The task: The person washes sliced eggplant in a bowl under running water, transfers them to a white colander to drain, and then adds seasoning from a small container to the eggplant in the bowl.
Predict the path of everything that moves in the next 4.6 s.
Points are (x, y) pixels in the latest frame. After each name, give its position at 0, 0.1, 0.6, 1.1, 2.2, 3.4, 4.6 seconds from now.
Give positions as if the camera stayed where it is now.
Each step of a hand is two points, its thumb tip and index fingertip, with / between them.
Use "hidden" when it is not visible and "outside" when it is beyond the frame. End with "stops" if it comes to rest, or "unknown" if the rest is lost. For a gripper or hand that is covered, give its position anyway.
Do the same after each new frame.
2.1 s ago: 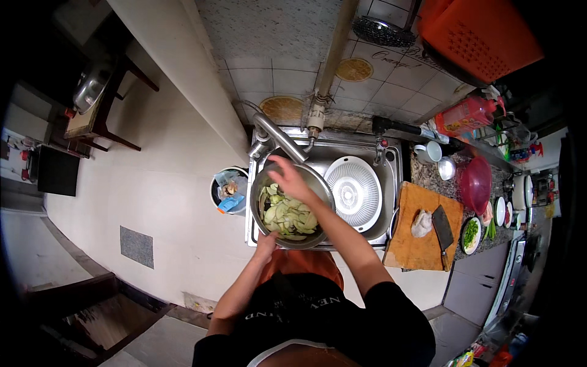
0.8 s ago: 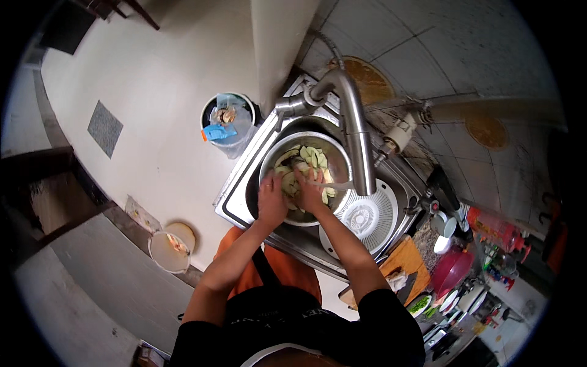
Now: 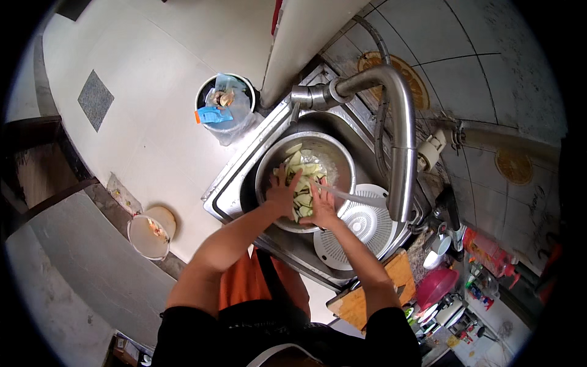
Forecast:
sliced eggplant pieces: (303, 186) (304, 173) (303, 185) (297, 181) (301, 183) (308, 178) (306, 183)
left hand: (294, 207)/(297, 168) (297, 202)/(302, 163) (293, 172)/(272, 162) (277, 186)/(278, 171) (295, 158)/(287, 156) (295, 181)/(303, 159) (301, 172)/(296, 153)
right hand: (304, 215)/(312, 179) (300, 202)/(311, 170) (292, 167)/(300, 150) (296, 193)/(298, 165) (304, 182)/(310, 168) (319, 180)/(321, 163) (314, 169)/(317, 156)

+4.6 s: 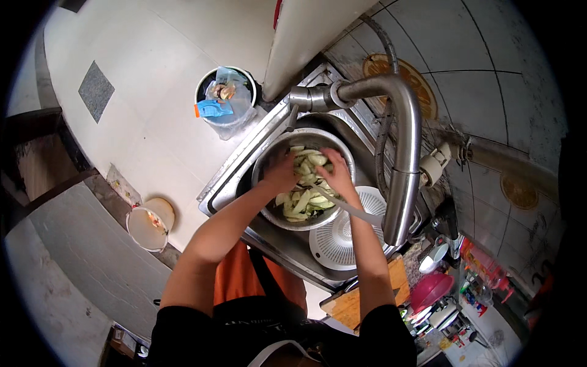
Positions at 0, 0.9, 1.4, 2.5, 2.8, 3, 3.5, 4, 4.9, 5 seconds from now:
left hand: (301, 172)/(296, 152) (304, 182)/(291, 154) (306, 176)/(304, 150) (303, 177)/(310, 179) (295, 156)/(282, 150) (289, 151)/(292, 154) (300, 176)/(301, 173) (303, 171)/(311, 149) (286, 202)/(295, 172) (289, 193)/(295, 168)
right hand: (314, 169)/(318, 156) (318, 192)/(333, 163) (301, 174)/(308, 153) (312, 170)/(316, 163) (307, 164)/(314, 147) (303, 163)/(306, 155) (303, 170)/(307, 159) (301, 193)/(311, 163) (295, 212)/(307, 172) (297, 212)/(305, 174)

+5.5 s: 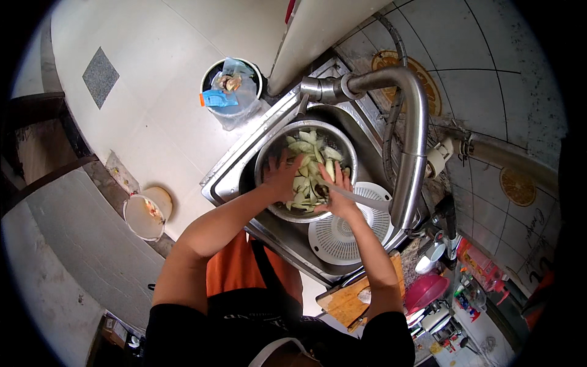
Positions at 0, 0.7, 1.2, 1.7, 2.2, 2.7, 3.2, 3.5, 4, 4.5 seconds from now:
sliced eggplant pieces: (308, 172) (309, 171) (302, 180) (305, 190) (307, 182) (305, 186) (303, 194) (302, 195) (306, 182) (343, 205)
metal faucet lever: (304, 105) (304, 105) (304, 105) (320, 100) stops
left hand: (292, 186)/(302, 155) (298, 176)/(305, 159) (318, 134)/(318, 128) (347, 107)/(349, 112) (312, 156)/(315, 139) (307, 182)/(307, 157) (277, 206)/(299, 169) (279, 213)/(297, 172) (301, 197)/(299, 162) (341, 222)/(335, 182)
right hand: (317, 204)/(321, 166) (322, 193)/(329, 166) (308, 173)/(319, 148) (294, 176)/(308, 152) (312, 160)/(318, 142) (313, 171)/(318, 156) (301, 210)/(317, 175) (308, 213)/(319, 176) (309, 192)/(318, 171) (343, 219)/(355, 188)

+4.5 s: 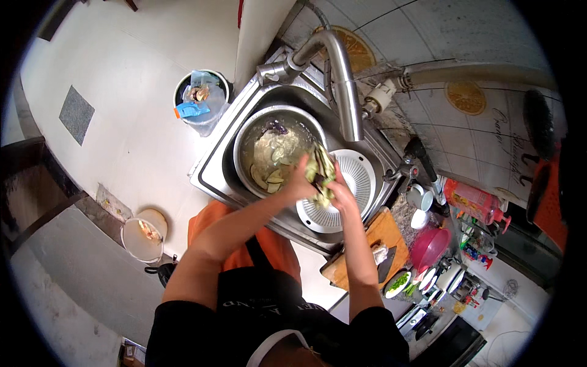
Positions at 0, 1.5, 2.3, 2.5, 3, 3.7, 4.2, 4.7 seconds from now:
stainless steel bowl: (280, 153) (280, 153) (280, 153) (280, 153) (279, 152) (283, 150) (288, 145) (298, 154)
white plastic colander: (338, 191) (338, 191) (338, 191) (338, 191) (338, 191) (332, 186) (337, 188) (336, 208)
sliced eggplant pieces: (320, 173) (338, 186) (331, 190) (336, 190) (336, 190) (327, 186) (326, 187) (326, 206)
left hand: (323, 191)/(309, 156) (267, 204)/(273, 173) (347, 217)/(324, 201) (314, 201)/(313, 197) (249, 162)/(234, 158) (245, 162)/(244, 158) (254, 169)/(262, 176) (262, 179)/(275, 183)
right hand: (324, 186)/(328, 157) (286, 198)/(281, 174) (353, 205)/(341, 185) (343, 201)/(335, 186) (315, 201)/(309, 190) (322, 214)/(322, 212) (326, 221)/(325, 217) (329, 245)/(328, 240)

